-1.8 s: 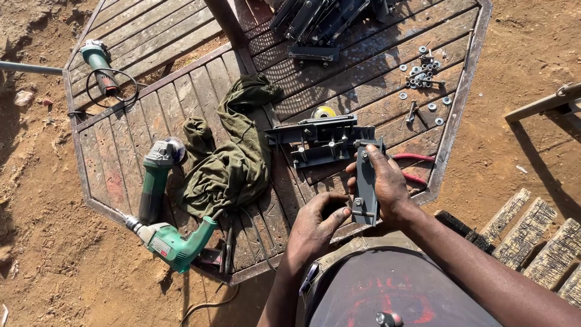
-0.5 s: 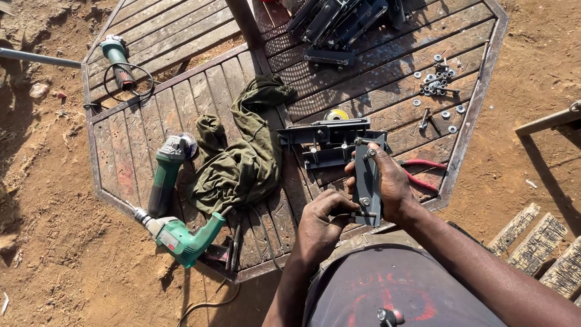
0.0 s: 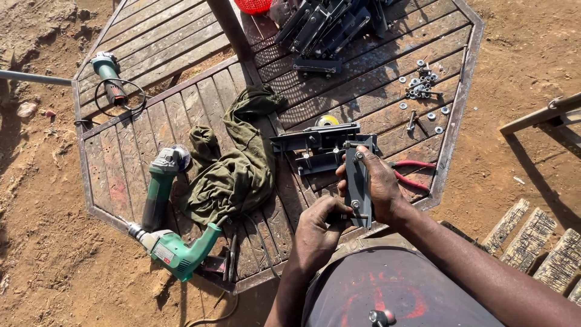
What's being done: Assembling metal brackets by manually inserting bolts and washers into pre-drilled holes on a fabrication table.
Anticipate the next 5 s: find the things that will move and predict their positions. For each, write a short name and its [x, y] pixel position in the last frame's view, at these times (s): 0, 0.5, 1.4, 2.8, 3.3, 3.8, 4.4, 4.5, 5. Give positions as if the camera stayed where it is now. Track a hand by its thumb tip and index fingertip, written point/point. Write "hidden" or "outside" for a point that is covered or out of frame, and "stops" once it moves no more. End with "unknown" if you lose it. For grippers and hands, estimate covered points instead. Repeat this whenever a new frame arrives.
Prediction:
dark metal angle bracket with bolts: [358, 185] [362, 190] [361, 192] [421, 220] [429, 167] outside outside outside outside
left hand: [353, 223]/[350, 215] [359, 223]/[353, 216] [351, 228]/[351, 224] [313, 205]/[310, 199] [330, 197]/[327, 195] [331, 194]/[329, 193] [329, 200]/[326, 198] stops
right hand: [363, 146]/[343, 159] [369, 151]/[346, 174] [360, 156]/[345, 165] [425, 189]/[418, 190] [436, 138]/[432, 139] outside [400, 100]/[397, 100] [380, 116]/[378, 111] [326, 136]/[328, 125]

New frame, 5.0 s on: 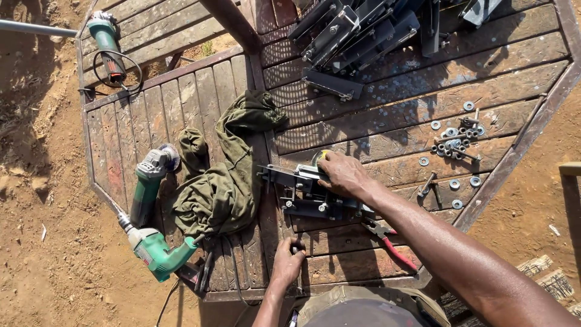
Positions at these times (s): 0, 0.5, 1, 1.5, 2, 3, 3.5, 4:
dark metal angle bracket with bolts: [318, 176] [370, 197] [318, 264] [299, 272] [309, 270] [328, 248] stops
left hand: [302, 253]/[302, 248] [298, 253]/[299, 246] [290, 238]/[292, 233] [260, 259]/[258, 242] [278, 254]/[277, 248] [304, 284]/[307, 284] [311, 295]/[311, 291] [304, 299]/[309, 300]
right hand: [318, 183]/[325, 169] [365, 202]/[373, 189] [311, 262]/[314, 250] [297, 259]/[298, 249] [303, 263]/[306, 241] [320, 244]/[326, 220] [328, 238]/[332, 222] [330, 234]/[337, 222]

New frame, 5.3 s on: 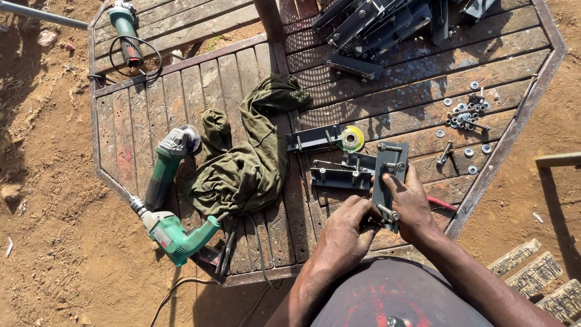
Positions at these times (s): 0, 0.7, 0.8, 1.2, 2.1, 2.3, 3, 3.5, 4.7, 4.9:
dark metal angle bracket with bolts: [390, 184] [390, 187] [389, 186] [386, 185] [383, 193] [386, 193] [391, 195] [390, 196] [367, 204] [367, 203]
left hand: [375, 227]/[379, 220] [378, 225]/[372, 219] [375, 225]/[374, 216] [370, 228]/[376, 222] [376, 230]/[373, 220] [378, 230]/[371, 213] [375, 219]/[367, 214] [375, 235]/[383, 228] [350, 207]/[355, 203] [346, 202]/[340, 189]
right hand: [385, 173]/[388, 165] [384, 176]/[387, 168] [382, 176]/[387, 167] [374, 177]/[381, 167] [374, 182]/[382, 170] [375, 182]/[386, 173] [382, 183]/[393, 179] [380, 186]/[387, 177] [358, 205]/[362, 189] [356, 201]/[361, 186]

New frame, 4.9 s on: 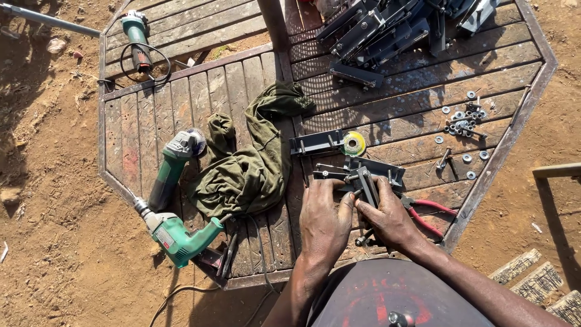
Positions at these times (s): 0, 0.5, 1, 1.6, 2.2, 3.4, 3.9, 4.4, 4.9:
dark metal angle bracket with bolts: [369, 200] [374, 200] [374, 200] [374, 201] [388, 204] [392, 226] [435, 117] [437, 28] [437, 28]
left hand: [350, 197]/[344, 185] [369, 210]/[368, 203] [371, 211]/[374, 195] [376, 217]/[383, 211] [307, 208]/[307, 205] [315, 231]/[316, 226] [317, 227]/[317, 226] [318, 228]/[316, 225] [312, 229]/[314, 226]
right hand: [358, 199]/[363, 186] [369, 206]/[368, 187] [363, 203]/[368, 187] [370, 214]/[369, 187] [376, 193]/[383, 188] [404, 205]/[406, 205] [467, 89]/[460, 90] [371, 144]/[369, 131] [319, 157]/[308, 143]

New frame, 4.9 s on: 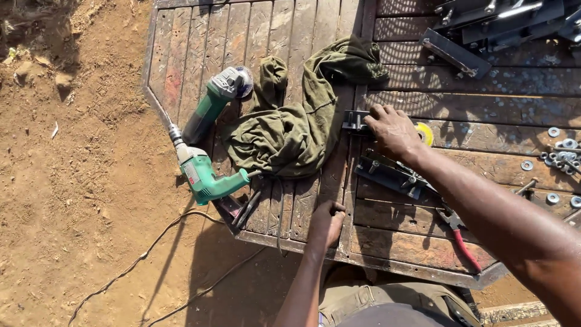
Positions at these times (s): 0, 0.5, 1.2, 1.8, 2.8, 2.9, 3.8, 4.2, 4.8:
dark metal angle bracket with bolts: [372, 124] [385, 116] [487, 266] [561, 285] outside outside outside [552, 274] [507, 263]
handful of small metal nuts and washers: hidden hidden hidden hidden hidden [562, 166] [538, 177] [524, 178] [508, 170]
left hand: [342, 217]/[345, 213] [341, 222]/[347, 218] [408, 239]/[408, 239] [571, 175]/outside [551, 176]/[566, 172] [541, 175]/[554, 172] [518, 174]/[537, 177] [510, 177]/[521, 179] [514, 184]/[517, 179]
right hand: [376, 144]/[370, 123] [376, 133]/[378, 119] [494, 274]/[481, 249] [577, 286]/[550, 270] outside outside outside/[580, 235] [550, 262]/[549, 253] [523, 251]/[500, 231]

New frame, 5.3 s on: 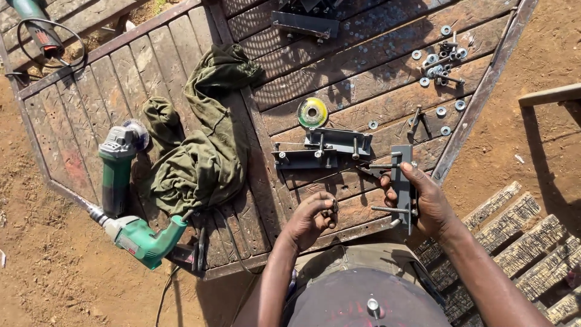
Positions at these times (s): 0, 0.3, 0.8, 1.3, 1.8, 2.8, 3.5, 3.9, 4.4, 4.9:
dark metal angle bracket with bolts: [402, 189] [389, 213] [376, 220] [372, 224] [369, 224] [373, 219] stops
handful of small metal nuts and washers: [330, 213] [345, 193] [344, 212] [345, 215] [344, 213] [351, 211] stops
left hand: [334, 203]/[335, 199] [347, 195]/[346, 187] [349, 218]/[342, 205] [349, 222]/[342, 208] [344, 214]/[341, 204] [356, 219]/[346, 204] [352, 214]/[346, 202] [356, 220]/[349, 206] [355, 211]/[354, 209] [358, 221]/[347, 205]
right hand: [402, 165]/[387, 173] [378, 191]/[376, 193] [359, 217]/[372, 203] [353, 225]/[373, 207] [350, 226]/[372, 205] [357, 224]/[378, 200] [354, 226]/[379, 199] [352, 230]/[376, 201] [356, 228]/[379, 205] [355, 227]/[380, 198]

